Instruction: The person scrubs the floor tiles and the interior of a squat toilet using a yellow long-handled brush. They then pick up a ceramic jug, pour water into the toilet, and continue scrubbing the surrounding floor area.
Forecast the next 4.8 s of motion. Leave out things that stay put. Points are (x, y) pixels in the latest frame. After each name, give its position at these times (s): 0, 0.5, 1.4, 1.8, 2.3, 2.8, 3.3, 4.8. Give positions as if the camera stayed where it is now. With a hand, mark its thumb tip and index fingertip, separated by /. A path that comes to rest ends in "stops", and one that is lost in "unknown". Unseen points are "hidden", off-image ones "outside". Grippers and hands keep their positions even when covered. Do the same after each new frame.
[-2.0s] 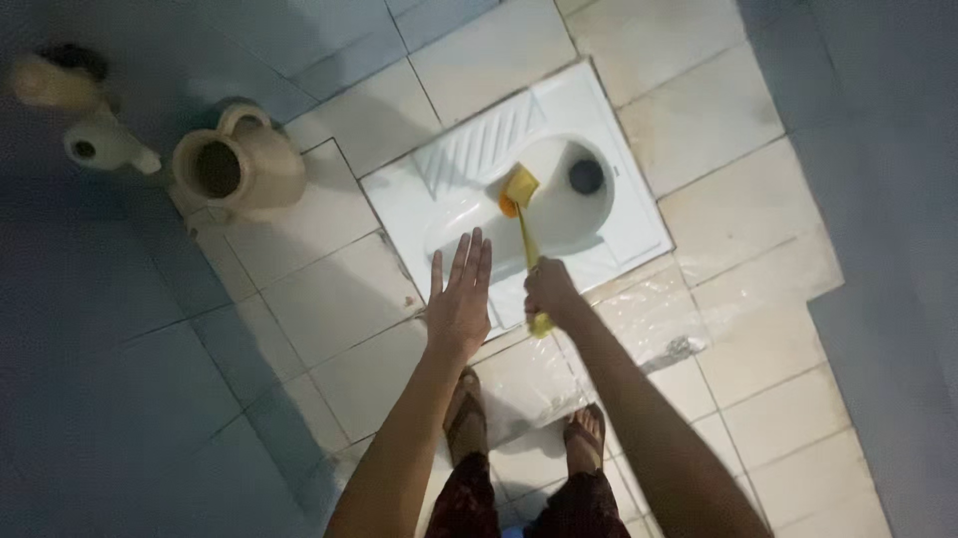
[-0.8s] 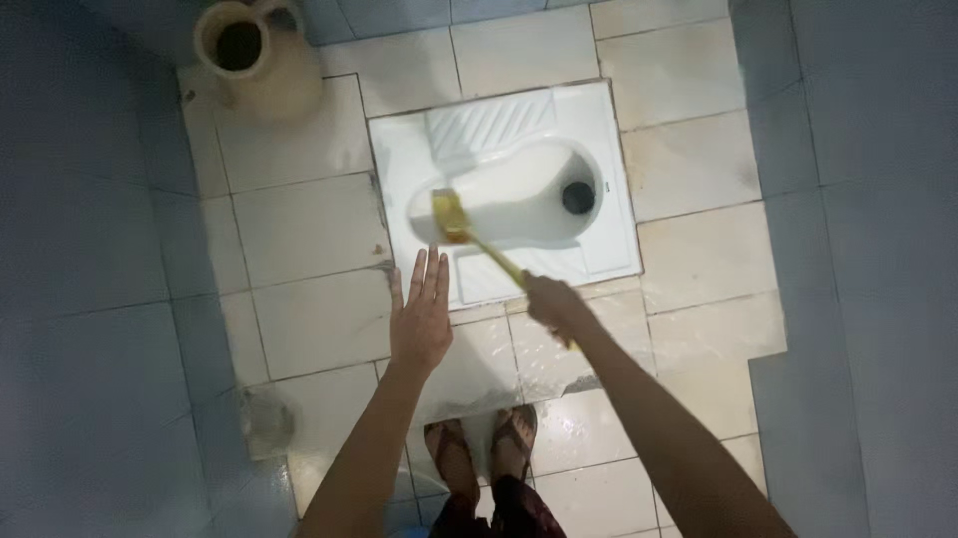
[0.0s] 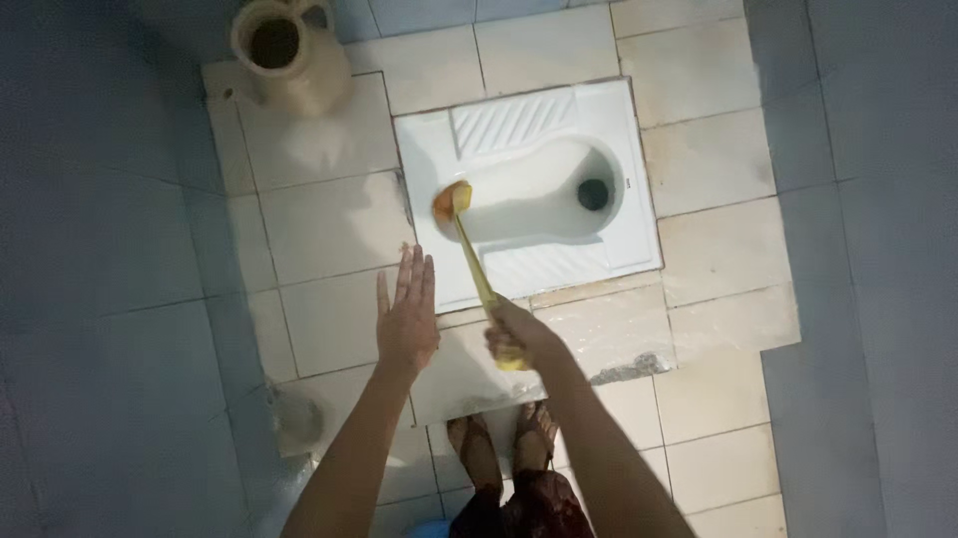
yellow long-handled toilet brush: (477, 269) (477, 279) (497, 264) (555, 215) (562, 210) (583, 199) (580, 191) (618, 199)
left hand: (421, 325)/(425, 261) (420, 314)/(437, 258) (508, 287)/(498, 231) (483, 279)/(508, 226) (475, 289)/(488, 239) (470, 292)/(487, 242) (470, 294)/(481, 245) (469, 308)/(478, 260)
right hand: (488, 299)/(482, 315) (491, 311)/(495, 295) (497, 297)/(491, 288) (563, 233)/(553, 239) (572, 226)/(570, 241) (591, 212)/(601, 224) (634, 205)/(607, 186) (657, 206)/(654, 205)

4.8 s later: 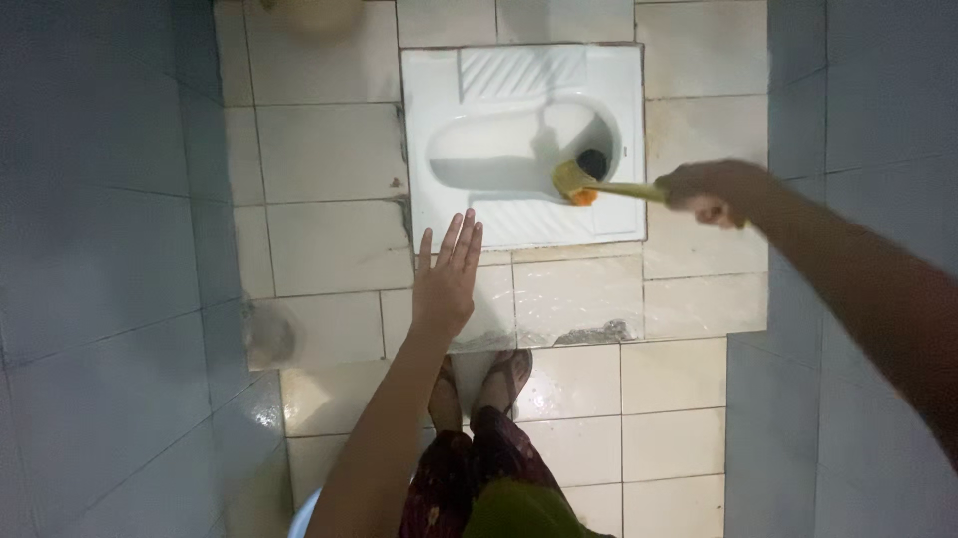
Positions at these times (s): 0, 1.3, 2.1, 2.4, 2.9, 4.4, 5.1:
yellow long-handled toilet brush: (632, 190) (620, 206) (596, 212) (554, 213) (537, 213) (477, 277) (470, 275)
left hand: (457, 273)/(478, 223) (452, 277)/(480, 224) (460, 289)/(490, 236) (462, 293)/(489, 236) (453, 292)/(475, 238) (398, 311)/(408, 253) (393, 308)/(395, 248)
right hand: (671, 205)/(666, 204) (647, 236)/(642, 216) (634, 250)/(618, 219) (587, 247)/(570, 217) (564, 242)/(555, 223) (497, 343)/(505, 301) (494, 330)/(493, 288)

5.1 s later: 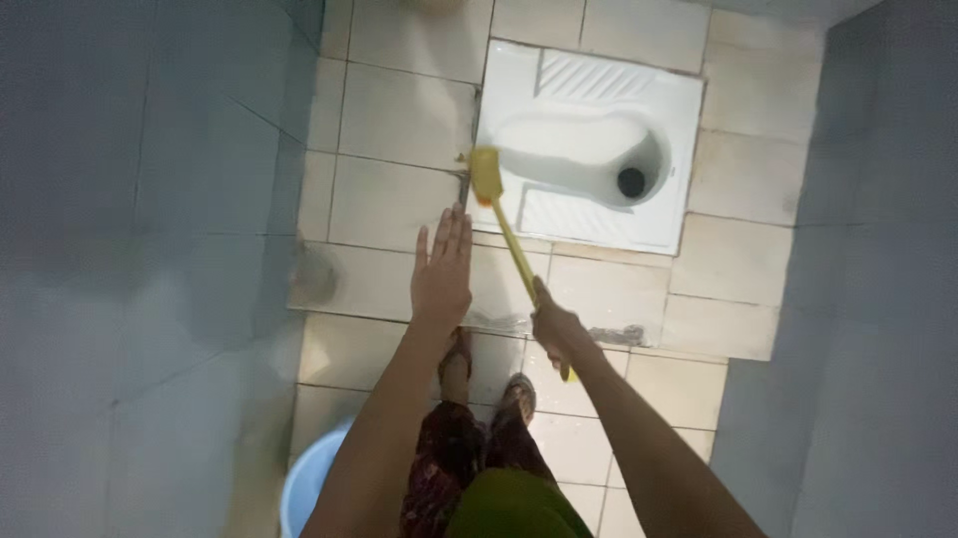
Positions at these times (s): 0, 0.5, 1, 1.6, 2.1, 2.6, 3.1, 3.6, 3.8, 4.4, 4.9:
yellow long-handled toilet brush: (519, 259) (503, 272) (519, 227) (518, 267) (513, 218) (526, 227) (518, 271) (522, 238) (515, 243) (508, 243) (517, 182)
left hand: (447, 274)/(464, 216) (453, 289)/(455, 227) (449, 294)/(461, 236) (455, 297)/(461, 238) (458, 298)/(467, 240) (451, 302)/(464, 240) (465, 296)/(476, 240) (474, 301)/(483, 245) (470, 303)/(483, 247) (465, 297)/(476, 236) (461, 253)/(481, 196)
right hand: (535, 314)/(537, 275) (522, 333)/(522, 289) (529, 268)/(536, 239) (540, 311)/(540, 279) (524, 264)/(532, 229) (543, 275)/(550, 241) (539, 321)/(540, 279) (528, 277)/(541, 268) (513, 285)/(532, 274) (525, 301)/(528, 260) (531, 235)/(537, 202)

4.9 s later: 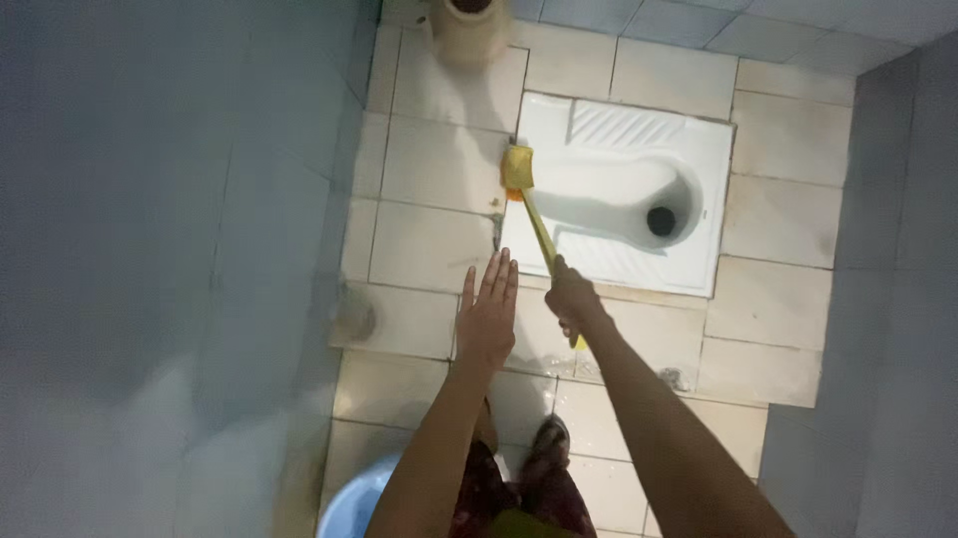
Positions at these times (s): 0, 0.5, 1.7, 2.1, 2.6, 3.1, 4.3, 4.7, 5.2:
yellow long-handled toilet brush: (543, 242) (559, 159) (582, 173) (591, 195) (605, 199) (604, 195) (578, 187) (606, 173) (593, 206)
left hand: (495, 311)/(513, 260) (482, 248)/(504, 198) (483, 237)/(510, 185) (497, 234)/(522, 186) (503, 231)/(526, 177) (507, 239)/(531, 187) (498, 243)/(524, 184) (497, 235)/(527, 182) (502, 238)/(532, 186)
right hand: (559, 291)/(562, 259) (579, 217)/(585, 179) (603, 234)/(598, 196) (607, 265)/(604, 220) (619, 267)/(624, 233) (611, 256)/(616, 218) (605, 254)/(597, 212) (616, 225)/(617, 190) (616, 268)/(613, 235)

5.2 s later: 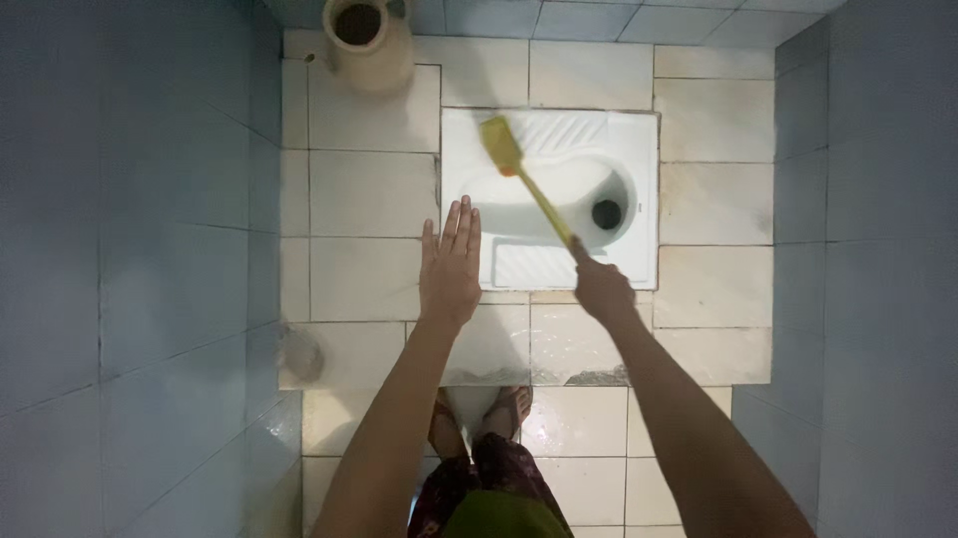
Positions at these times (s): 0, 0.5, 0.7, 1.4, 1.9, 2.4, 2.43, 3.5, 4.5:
yellow long-handled toilet brush: (549, 212) (599, 222) (569, 219) (626, 208) (590, 201) (654, 224) (659, 224) (687, 228) (795, 367)
left hand: (455, 263)/(475, 207) (480, 271)/(507, 215) (480, 270)/(505, 212) (492, 269)/(523, 209) (499, 265)/(528, 209) (505, 268)/(533, 213) (506, 268)/(534, 213) (542, 265)/(579, 210) (729, 402)/(806, 348)
right hand: (580, 272)/(574, 238) (608, 277)/(610, 247) (588, 279)/(587, 242) (633, 253)/(631, 219) (619, 253)/(614, 216) (665, 276)/(668, 245) (665, 279)/(669, 246) (694, 254)/(692, 289) (877, 382)/(875, 376)

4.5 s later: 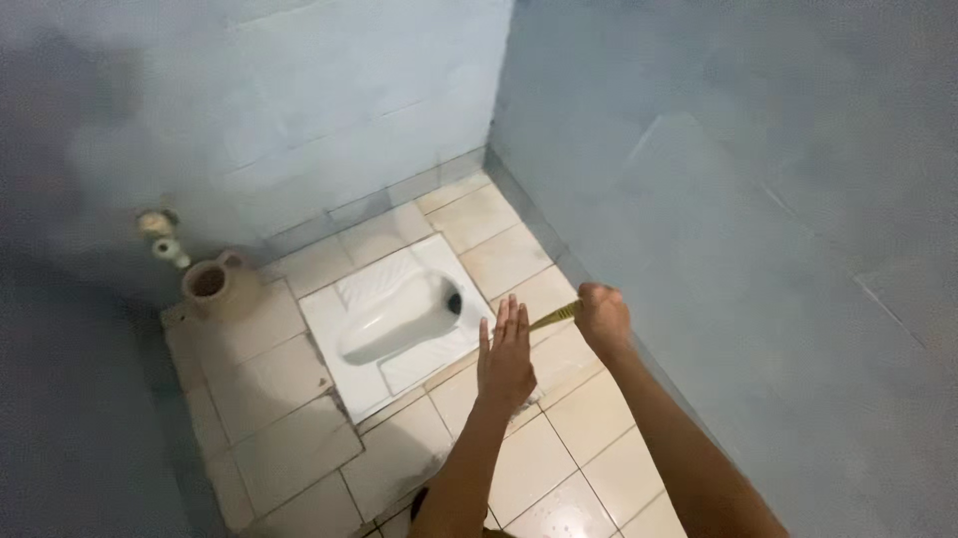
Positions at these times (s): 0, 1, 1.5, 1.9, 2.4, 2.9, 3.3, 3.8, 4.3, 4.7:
yellow long-handled toilet brush: (545, 321) (655, 302) (652, 308) (645, 314) (645, 314) (645, 314) (645, 314) hidden hidden hidden
left hand: (520, 363)/(519, 307) (639, 337)/(651, 297) (646, 321)/(663, 285) (653, 323)/(666, 272) (620, 285)/(642, 240) (488, 320)/(500, 263) (343, 351)/(329, 290) (176, 421)/(110, 383) (143, 368)/(87, 330) (168, 340)/(134, 310)
right hand: (582, 300)/(580, 298) (658, 300)/(664, 297) (664, 315)/(679, 311) (699, 315)/(724, 280) (665, 300)/(705, 260) (550, 310)/(574, 252) (439, 315)/(426, 252) (315, 322)/(268, 272) (209, 303)/(167, 257) (201, 287)/(198, 266)

